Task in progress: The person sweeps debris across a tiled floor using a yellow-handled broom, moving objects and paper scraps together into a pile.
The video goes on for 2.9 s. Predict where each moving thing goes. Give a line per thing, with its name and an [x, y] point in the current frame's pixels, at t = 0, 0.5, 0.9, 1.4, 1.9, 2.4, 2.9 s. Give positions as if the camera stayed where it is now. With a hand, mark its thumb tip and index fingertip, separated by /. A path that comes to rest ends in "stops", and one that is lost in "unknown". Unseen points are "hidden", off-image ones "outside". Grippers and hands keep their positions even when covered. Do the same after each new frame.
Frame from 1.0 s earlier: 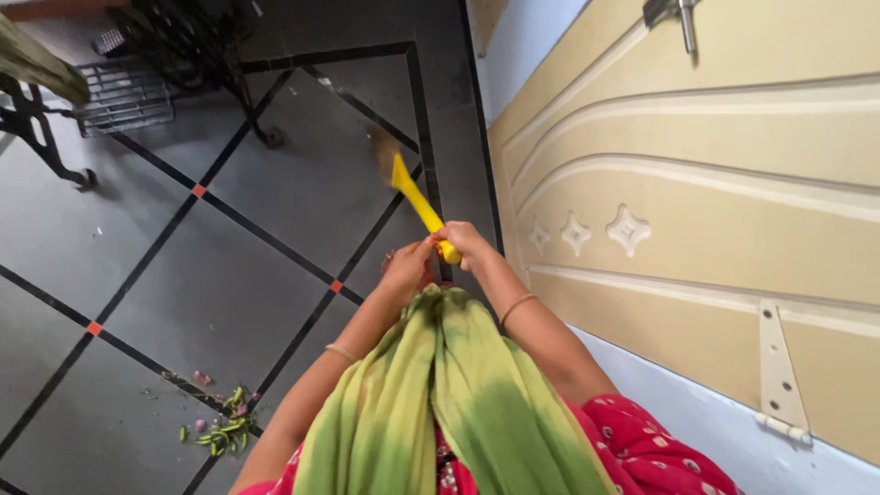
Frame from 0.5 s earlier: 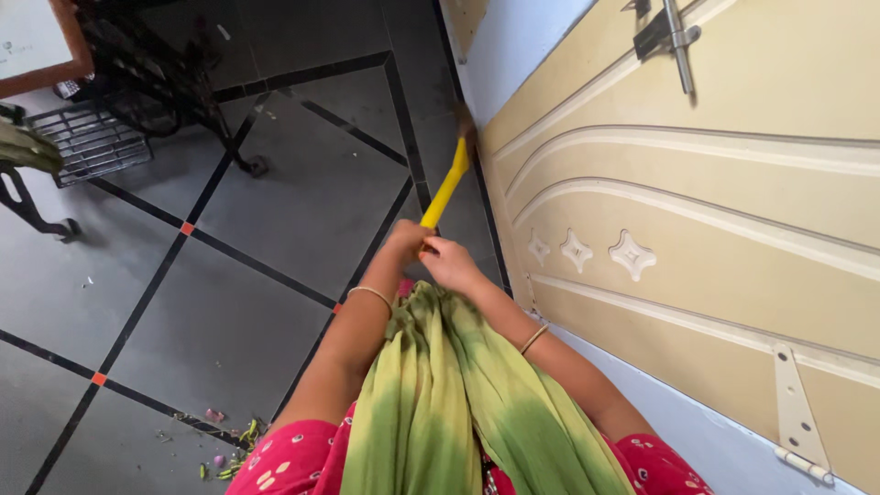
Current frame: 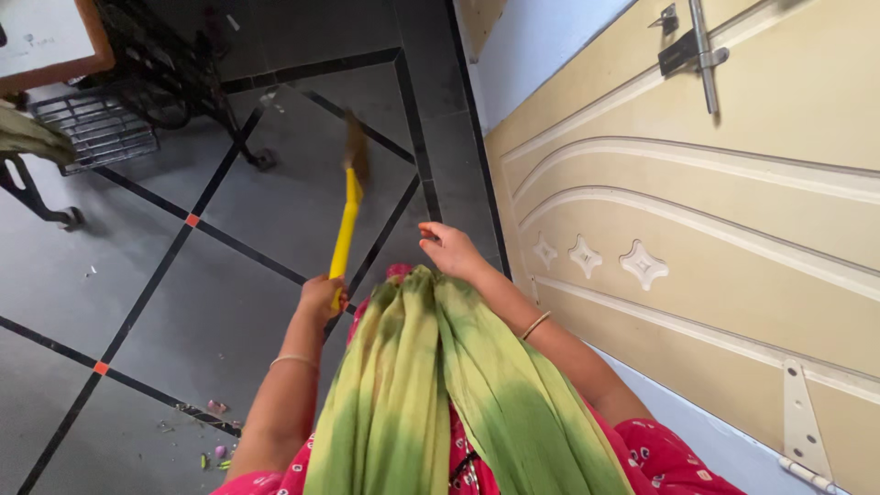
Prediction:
yellow-handled broom: [351, 209] [429, 165] [418, 154] [354, 127] [448, 81] [348, 89] outside
left hand: [346, 277]/[345, 277] [404, 243]/[393, 224] [395, 215]/[387, 206] [381, 201]/[374, 198] [430, 144]/[424, 140] [371, 153]/[364, 152] [429, 64]/[422, 58]
right hand: [422, 243]/[421, 225] [419, 227]/[416, 212] [436, 183]/[432, 170] [456, 143]/[451, 127] [479, 131]/[473, 117] [464, 120]/[458, 107] [448, 65]/[443, 52]

